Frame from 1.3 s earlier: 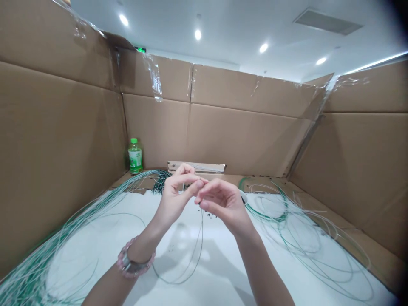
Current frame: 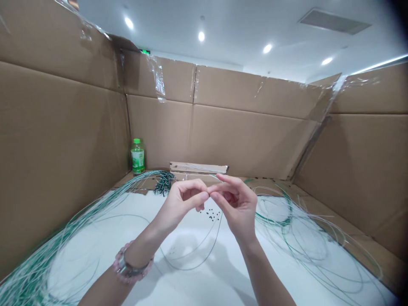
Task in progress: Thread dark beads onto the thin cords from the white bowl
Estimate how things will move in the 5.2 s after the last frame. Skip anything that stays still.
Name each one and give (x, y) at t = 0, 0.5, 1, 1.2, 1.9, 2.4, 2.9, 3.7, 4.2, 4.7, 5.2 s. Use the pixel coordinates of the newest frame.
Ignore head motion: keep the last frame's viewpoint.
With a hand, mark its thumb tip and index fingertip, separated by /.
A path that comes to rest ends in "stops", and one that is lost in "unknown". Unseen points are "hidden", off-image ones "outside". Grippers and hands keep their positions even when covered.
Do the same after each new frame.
thin green cord: (194, 268) (189, 281) (188, 280) (187, 282) (193, 283) (194, 278) (196, 278) (197, 277) stops
small dark bead: hidden hidden hidden hidden (205, 194) (206, 198) (208, 200) stops
left hand: (210, 192)/(208, 198) (203, 192)/(204, 195) (199, 191)/(201, 193) (200, 191)/(201, 194) (199, 198)/(203, 200) (200, 199)/(204, 202) (204, 201)/(207, 202) (206, 198)/(206, 202) (208, 202)/(210, 205) stops
right hand: (212, 193)/(217, 177) (215, 198)/(215, 180) (209, 201)/(210, 184) (212, 194)/(217, 173) (210, 192)/(212, 199) (208, 198)/(208, 199) (209, 200)/(208, 203) (214, 202)/(215, 207) (212, 207)/(216, 215) (213, 207)/(217, 213) (213, 207)/(218, 216)

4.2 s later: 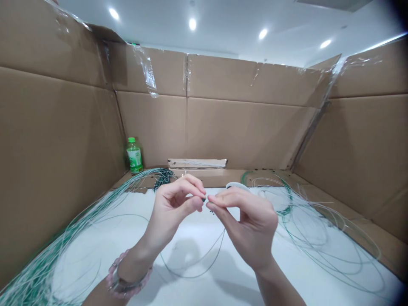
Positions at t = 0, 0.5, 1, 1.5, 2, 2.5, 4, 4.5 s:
thin green cord: (193, 276) (193, 275) (193, 277) (194, 277) (195, 279) (212, 269) (190, 275) (192, 275)
right hand: (208, 204)/(211, 212) (209, 204)/(212, 210) (209, 204)/(214, 213) (211, 203)/(212, 213) (212, 202)/(211, 211) (206, 202)/(211, 208) (209, 199)/(207, 202) (213, 200)/(209, 202)

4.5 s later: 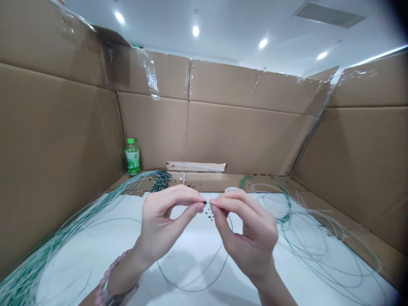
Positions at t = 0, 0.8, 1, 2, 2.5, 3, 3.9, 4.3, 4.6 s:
thin green cord: (193, 292) (195, 293) (193, 294) (195, 302) (202, 285) (203, 282) (192, 278) stops
left hand: (201, 203)/(204, 206) (203, 206)/(209, 206) (202, 203)/(209, 206) (207, 196)/(208, 203) unknown
right hand: (215, 208)/(211, 211) (219, 205)/(214, 202) (213, 206)/(210, 203) (213, 199)/(210, 204) (222, 197)/(222, 202) (222, 192)/(221, 197) (210, 202)/(210, 201) stops

